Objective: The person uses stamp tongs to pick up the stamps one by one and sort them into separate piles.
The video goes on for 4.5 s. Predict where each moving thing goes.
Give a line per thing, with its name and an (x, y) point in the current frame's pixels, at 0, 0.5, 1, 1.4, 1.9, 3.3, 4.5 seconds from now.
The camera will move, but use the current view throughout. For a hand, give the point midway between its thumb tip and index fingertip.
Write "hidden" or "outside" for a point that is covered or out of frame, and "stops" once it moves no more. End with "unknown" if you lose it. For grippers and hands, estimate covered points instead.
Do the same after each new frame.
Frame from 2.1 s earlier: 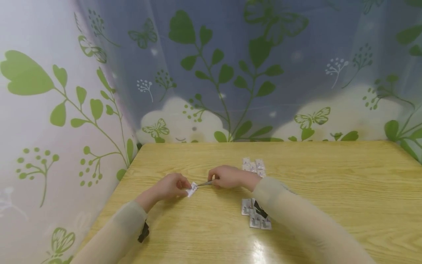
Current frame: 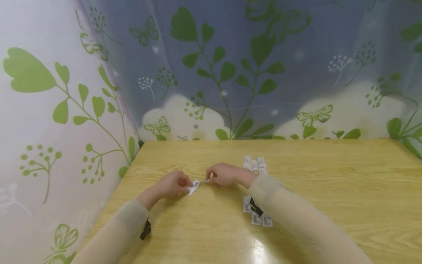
metal stamp tongs: (209, 180) (208, 181) (212, 185) (211, 189) (210, 187) (211, 181) (264, 178)
small white stamp: (194, 187) (195, 187) (197, 187) (197, 191) (196, 190) (196, 190) (246, 186)
right hand: (209, 179) (209, 178) (213, 181) (212, 185) (211, 185) (213, 178) (265, 177)

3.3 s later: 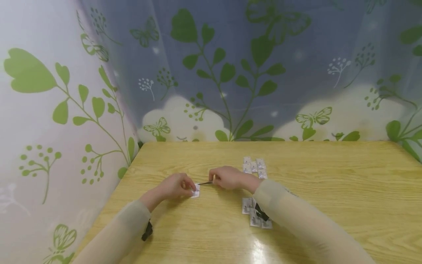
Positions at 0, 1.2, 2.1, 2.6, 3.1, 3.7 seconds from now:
metal stamp tongs: (210, 183) (263, 180) (293, 210) (307, 201) (329, 189) (306, 186)
small white stamp: (195, 191) (245, 188) (274, 218) stops
left hand: (196, 189) (195, 183) (230, 191) (225, 187) (190, 177) (165, 178)
right hand: (212, 179) (264, 178) (292, 206) (305, 198) (321, 190) (308, 187)

